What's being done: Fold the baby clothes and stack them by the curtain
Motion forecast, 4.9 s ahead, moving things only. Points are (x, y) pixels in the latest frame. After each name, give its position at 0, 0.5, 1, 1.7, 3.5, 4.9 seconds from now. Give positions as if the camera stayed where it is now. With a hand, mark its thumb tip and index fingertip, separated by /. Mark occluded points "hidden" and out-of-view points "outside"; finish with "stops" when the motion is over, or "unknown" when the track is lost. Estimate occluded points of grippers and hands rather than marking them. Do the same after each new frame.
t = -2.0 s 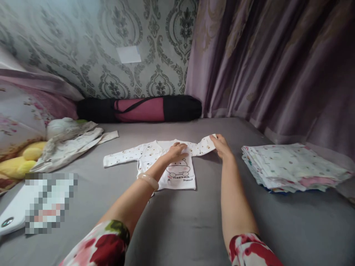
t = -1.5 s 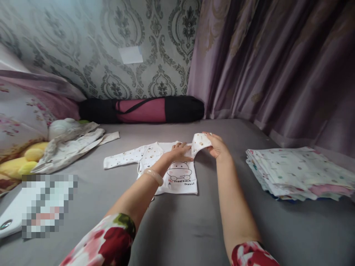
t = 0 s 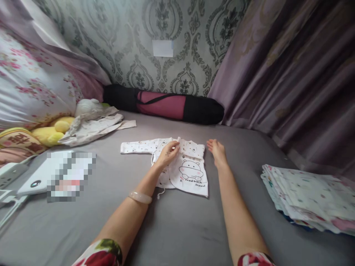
left hand: (179, 147)/(181, 144) (178, 153)/(179, 148) (178, 154)/(177, 150) (130, 146)/(125, 146) unknown
right hand: (214, 139)/(207, 139) (190, 153)/(193, 146) (194, 152)/(199, 146) (167, 153)/(172, 145) (151, 150)/(154, 141) (183, 140)/(176, 143)

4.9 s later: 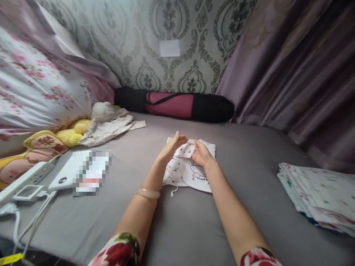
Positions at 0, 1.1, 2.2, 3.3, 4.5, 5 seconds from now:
left hand: (179, 131)/(185, 137) (174, 150)/(176, 142) (183, 150)/(180, 143) (178, 155)/(179, 147) (184, 149)/(182, 146) (180, 149)/(177, 142)
right hand: (193, 139)/(186, 142) (201, 150)/(197, 139) (192, 150)/(196, 144) (189, 152)/(190, 144) (192, 149)/(196, 142) (205, 149)/(207, 142)

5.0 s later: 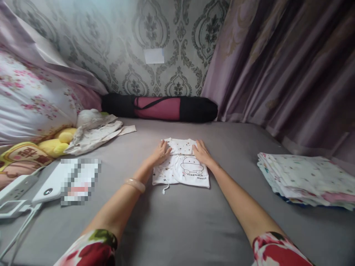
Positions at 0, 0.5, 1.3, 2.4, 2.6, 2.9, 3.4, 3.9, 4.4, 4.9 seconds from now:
white patterned baby shirt: (181, 162) (181, 162) (181, 163) (182, 172) (183, 167) (184, 162) (184, 159) (184, 159) (186, 160) (181, 159)
left hand: (170, 149)/(168, 143) (157, 167)/(154, 161) (156, 178)/(162, 172) (155, 187)/(159, 184) (159, 166)/(161, 166) (163, 152)/(166, 153) (165, 147)/(164, 150) (163, 147)/(161, 149) (169, 150)/(170, 148) (179, 156)/(176, 150)
right hand: (193, 147)/(196, 141) (206, 168)/(207, 160) (204, 180)/(199, 177) (211, 191)/(201, 187) (208, 170)/(202, 166) (203, 155)/(200, 152) (201, 150)/(201, 150) (201, 150)/(204, 151) (204, 149)/(201, 148) (182, 160)/(180, 152)

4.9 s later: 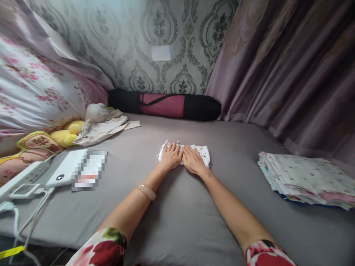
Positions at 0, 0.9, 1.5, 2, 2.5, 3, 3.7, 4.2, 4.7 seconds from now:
left hand: (182, 152)/(179, 146) (170, 150)/(166, 144) (177, 151)/(174, 145) (183, 152)/(181, 146) (180, 145)/(181, 144) (167, 146)/(168, 142) (155, 148)/(158, 143) (158, 148)/(161, 143) (168, 153)/(172, 149)
right hand: (184, 155)/(182, 148) (200, 155)/(201, 148) (197, 155)/(199, 148) (191, 154)/(192, 146) (184, 153)/(185, 145) (172, 152)/(175, 144) (159, 153)/(162, 145) (166, 152)/(170, 144) (175, 153)/(179, 145)

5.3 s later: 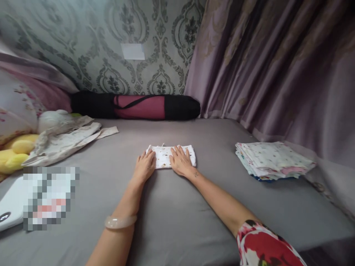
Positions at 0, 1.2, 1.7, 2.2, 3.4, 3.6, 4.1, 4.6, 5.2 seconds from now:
white patterned baby shirt: (171, 157) (170, 157) (172, 157) (176, 141) (173, 150) (170, 150) stops
left hand: (155, 159)/(157, 153) (154, 151)/(154, 147) (153, 152)/(156, 148) (155, 134)/(155, 133) (156, 150)/(160, 146) (165, 147)/(166, 141) (164, 149)/(163, 142) (167, 150)/(166, 143) (164, 148)/(161, 143)
right hand: (171, 157)/(172, 149) (187, 147)/(184, 148) (187, 149)/(185, 147) (193, 135)/(192, 134) (185, 147)/(181, 147) (173, 145)/(170, 138) (166, 149)/(165, 141) (169, 149)/(168, 142) (173, 148)/(173, 141)

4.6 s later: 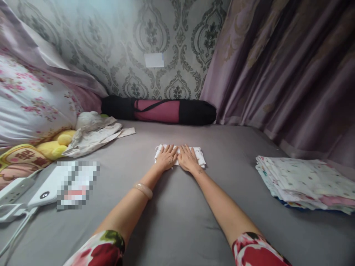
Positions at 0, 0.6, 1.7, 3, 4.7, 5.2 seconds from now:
left hand: (177, 154)/(178, 147) (175, 152)/(173, 147) (161, 154)/(159, 148) (155, 153)/(158, 149) (160, 151)/(155, 153) (164, 153)/(161, 154)
right hand: (179, 154)/(179, 147) (184, 154)/(185, 147) (190, 152)/(192, 146) (170, 151)/(172, 145) (205, 154)/(204, 156) (198, 158)/(199, 155)

